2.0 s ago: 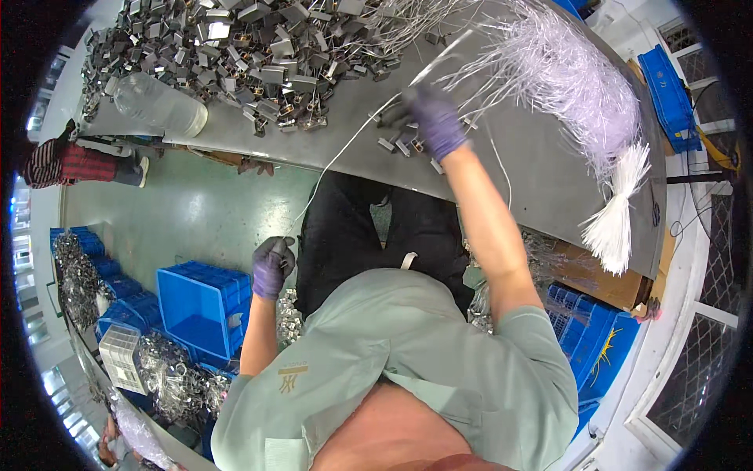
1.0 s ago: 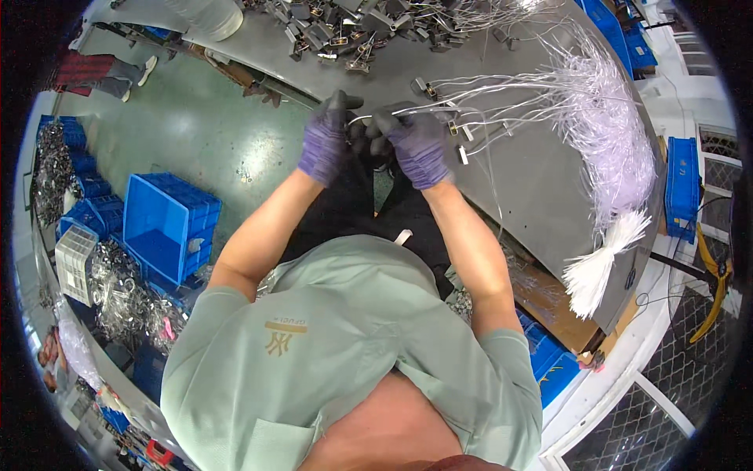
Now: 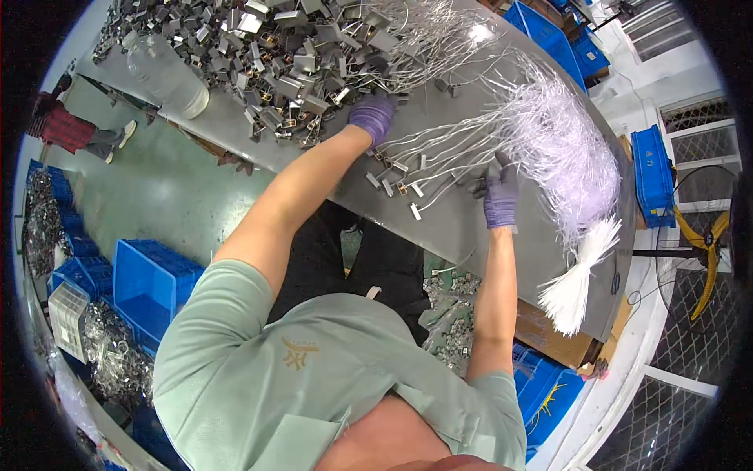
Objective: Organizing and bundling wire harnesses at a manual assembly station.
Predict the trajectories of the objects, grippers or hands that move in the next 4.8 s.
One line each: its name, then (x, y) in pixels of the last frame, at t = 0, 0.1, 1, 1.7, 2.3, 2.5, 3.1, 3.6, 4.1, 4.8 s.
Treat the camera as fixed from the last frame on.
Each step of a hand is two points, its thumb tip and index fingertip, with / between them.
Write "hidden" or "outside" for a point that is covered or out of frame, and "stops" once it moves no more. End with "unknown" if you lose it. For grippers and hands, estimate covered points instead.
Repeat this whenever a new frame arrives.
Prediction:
twisted metal wire with end block: hidden (400, 82) (348, 150) (336, 183) (331, 192) (342, 194) (373, 149) (426, 134) hidden hidden
clear plastic sleeve: hidden hidden hidden (463, 123) (461, 127) (446, 117) (430, 114) (474, 106) hidden hidden
left hand: (383, 118)/(386, 102) (383, 123)/(384, 108) (308, 209)/(309, 199) (238, 275)/(242, 266) (238, 275)/(242, 266) (252, 272)/(258, 263) (308, 204)/(313, 202) (387, 155)/(383, 132) (392, 183)/(389, 153) (356, 121)/(361, 114)
right hand: (491, 164)/(492, 154) (492, 167)/(491, 157) (364, 159)/(354, 155) (440, 119)/(433, 116) (443, 128)/(435, 124) (409, 141)/(408, 137) (325, 186)/(328, 192) (446, 149)/(450, 147) (511, 161)/(513, 163) (509, 225)/(513, 223)

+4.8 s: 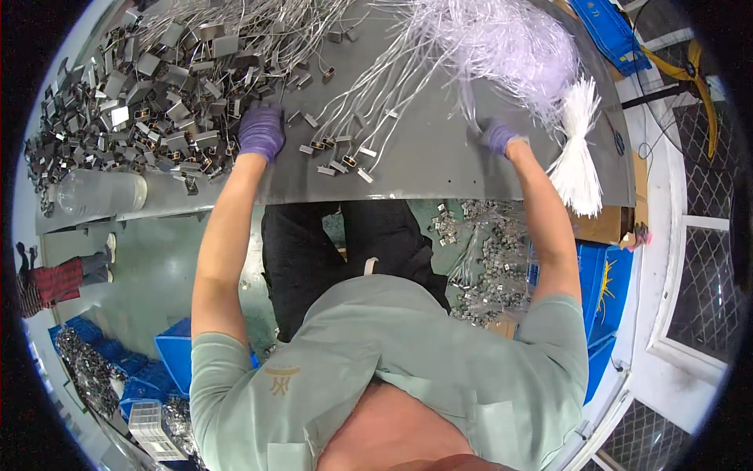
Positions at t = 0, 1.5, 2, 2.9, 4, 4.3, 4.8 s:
twisted metal wire with end block: (286, 78) (263, 241) (314, 202) (284, 224) (312, 106) hidden hidden
twisted metal wire with end block: hidden hidden hidden hidden hidden (302, 60) (284, 125)
clear plastic sleeve: (468, 100) (424, 132) (424, 78) (361, 89) (347, 30) hidden hidden
left hand: (274, 118)/(276, 109) (258, 319)/(261, 326) (261, 310)/(263, 321) (261, 312)/(266, 319) (288, 161)/(281, 147) (308, 108)/(302, 101) (271, 190)/(262, 165)
right hand: (479, 132)/(483, 128) (415, 160)/(415, 159) (405, 80)/(400, 79) (336, 114)/(333, 115) (308, 132)/(319, 133) (373, 87)/(382, 90) (294, 157)/(290, 151)

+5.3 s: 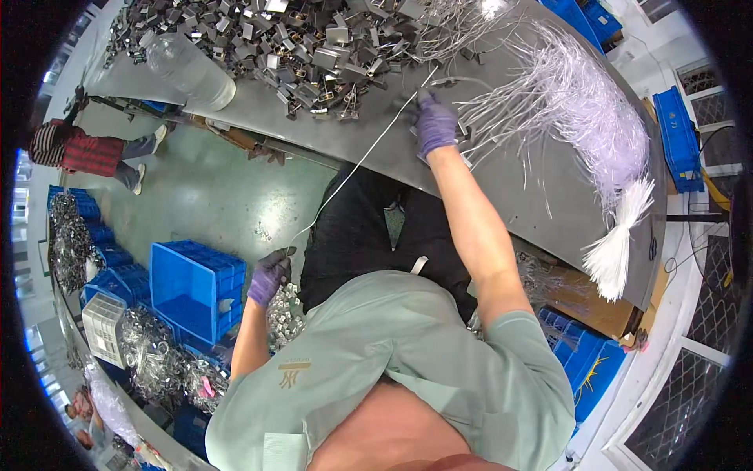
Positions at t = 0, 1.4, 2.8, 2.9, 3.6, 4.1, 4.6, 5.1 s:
twisted metal wire with end block: (359, 164) (400, 134) (443, 157) (447, 153) hidden hidden hidden hidden
twisted metal wire with end block: hidden hidden hidden hidden (400, 69) (379, 95) (348, 180) (358, 169)
clear plastic sleeve: hidden hidden hidden hidden (543, 179) (478, 168) (405, 143) (468, 103)
left hand: (288, 259)/(293, 251) (344, 220)/(361, 201) (356, 135)/(374, 138) (371, 141)/(382, 138) (402, 113)/(395, 98) (373, 151)/(367, 144) (286, 289)/(288, 265) (278, 283)/(276, 259)
right hand: (417, 93)/(414, 93) (386, 152)/(387, 153) (392, 173)/(396, 170) (397, 172)/(401, 169) (544, 205)/(552, 205) (443, 213)/(434, 206) (360, 167)/(358, 161) (446, 105)/(444, 104)

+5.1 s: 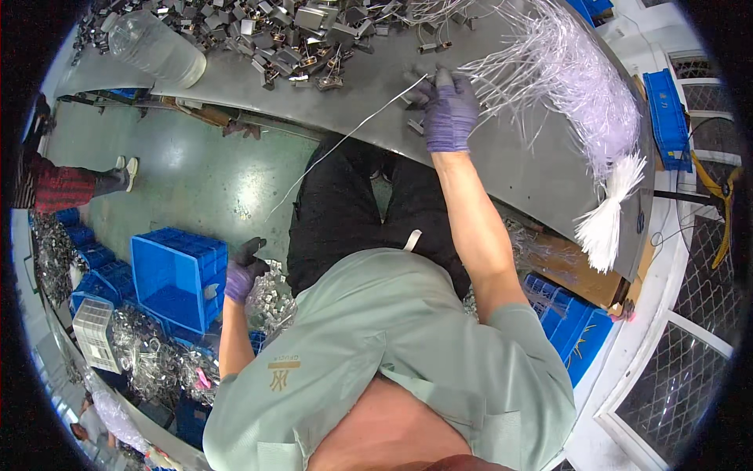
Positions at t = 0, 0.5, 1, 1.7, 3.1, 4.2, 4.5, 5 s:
twisted metal wire with end block: (344, 139) (351, 123) (363, 111) (455, 69) hidden hidden hidden hidden
twisted metal wire with end block: hidden hidden hidden hidden (347, 151) (356, 96) (366, 101) (361, 117)
clear plastic sleeve: (465, 68) (448, 46) (423, 42) hidden hidden hidden hidden hidden
clear plastic sleeve: hidden hidden hidden hidden (434, 76) (466, 69) (490, 37) (405, 53)
left hand: (264, 266)/(259, 241) (274, 253)/(273, 224) (327, 206)/(329, 161) (393, 109)/(380, 76) (270, 244)/(272, 241) (296, 217)/(298, 214) (319, 206)/(318, 199) (322, 200)/(322, 197)
right hand: (442, 70)/(438, 69) (408, 74)/(402, 74) (375, 98)/(383, 96) (478, 90)/(482, 86) (376, 100)/(377, 99) (422, 73)/(413, 81) (444, 50)/(443, 67) (365, 98)/(366, 102)

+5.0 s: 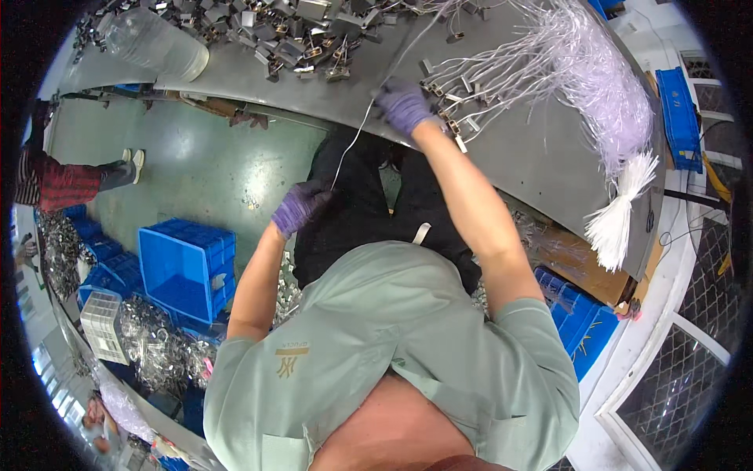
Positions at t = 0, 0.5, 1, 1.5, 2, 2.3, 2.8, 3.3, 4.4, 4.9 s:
twisted metal wire with end block: (369, 108) (379, 104) (403, 98) (443, 49) hidden hidden hidden hidden hidden hidden
twisted metal wire with end block: hidden hidden hidden hidden hidden (458, 3) (384, 52) (348, 124) (385, 120) (403, 95)
clear plastic sleeve: (414, 42) (411, 44) (463, 44) (451, 27) hidden hidden hidden hidden hidden hidden
clear plastic sleeve: hidden hidden hidden hidden (542, 117) (543, 124) (449, 112) hidden (493, 24) (495, 37)
left hand: (329, 192)/(330, 190) (343, 168)/(349, 164) (335, 119)/(335, 104) (402, 87)/(400, 81) (437, 36)/(421, 24) (449, 35)/(441, 23) (346, 118)/(345, 108) (272, 236)/(271, 243) (314, 196)/(313, 189) (347, 154)/(347, 134)
right hand: (373, 89)/(375, 93) (367, 108)/(370, 115) (391, 101)/(394, 103) (459, 82)/(463, 78) (538, 142)/(543, 142) (533, 158)/(532, 158) (404, 139)/(397, 139) (411, 65)/(410, 65) (427, 82)/(425, 80) (379, 117)/(379, 120)

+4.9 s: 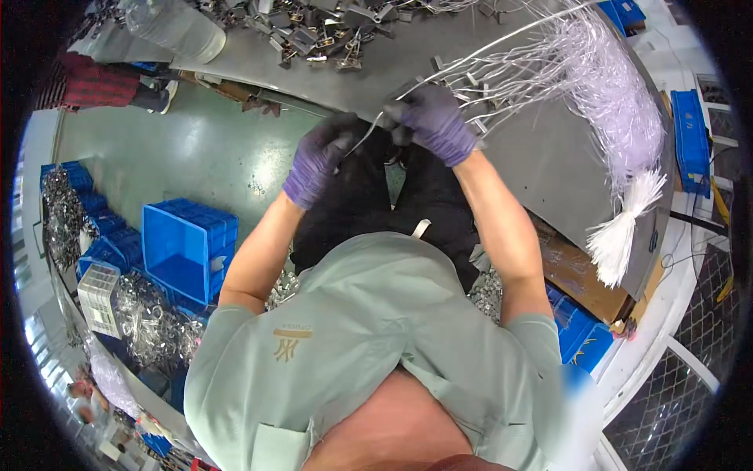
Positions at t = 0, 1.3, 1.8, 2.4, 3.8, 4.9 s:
twisted metal wire with end block: hidden (478, 2) (406, 39) (379, 125) (399, 134) (428, 48)
clear plastic sleeve: hidden (560, 130) (464, 118) (514, 63) (498, 69) (483, 11)
left hand: (352, 143)/(354, 124) (450, 27)/(449, 27) (361, 94)/(357, 90) (282, 221)/(279, 241) (297, 208)/(293, 231) (388, 98)/(387, 109)
right hand: (385, 109)/(386, 112) (550, 166)/(545, 163) (424, 149)/(415, 143) (474, 59)/(472, 54) (479, 72)/(463, 77) (503, 89)/(510, 83)

